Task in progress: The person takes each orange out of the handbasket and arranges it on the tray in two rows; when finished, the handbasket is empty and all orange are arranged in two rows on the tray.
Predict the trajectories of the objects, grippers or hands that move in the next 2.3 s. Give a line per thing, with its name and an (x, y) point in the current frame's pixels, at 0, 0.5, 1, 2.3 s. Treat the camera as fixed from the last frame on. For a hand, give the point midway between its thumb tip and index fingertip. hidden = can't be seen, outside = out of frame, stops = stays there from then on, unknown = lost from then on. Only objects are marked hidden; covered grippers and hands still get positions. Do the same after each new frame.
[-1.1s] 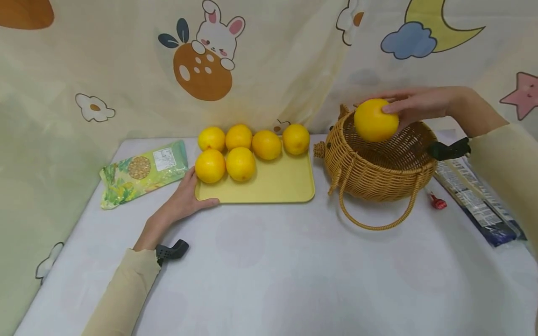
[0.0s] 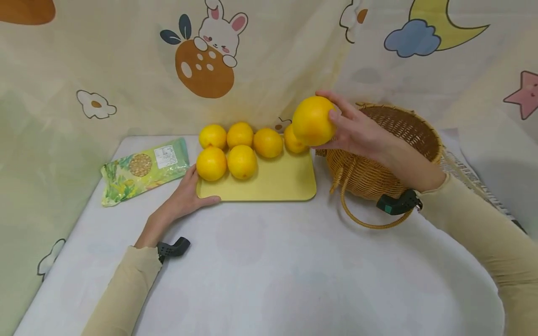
orange: (315, 120) (290, 133) (272, 142) hidden
right hand: (323, 100) (292, 124) (271, 132) unknown

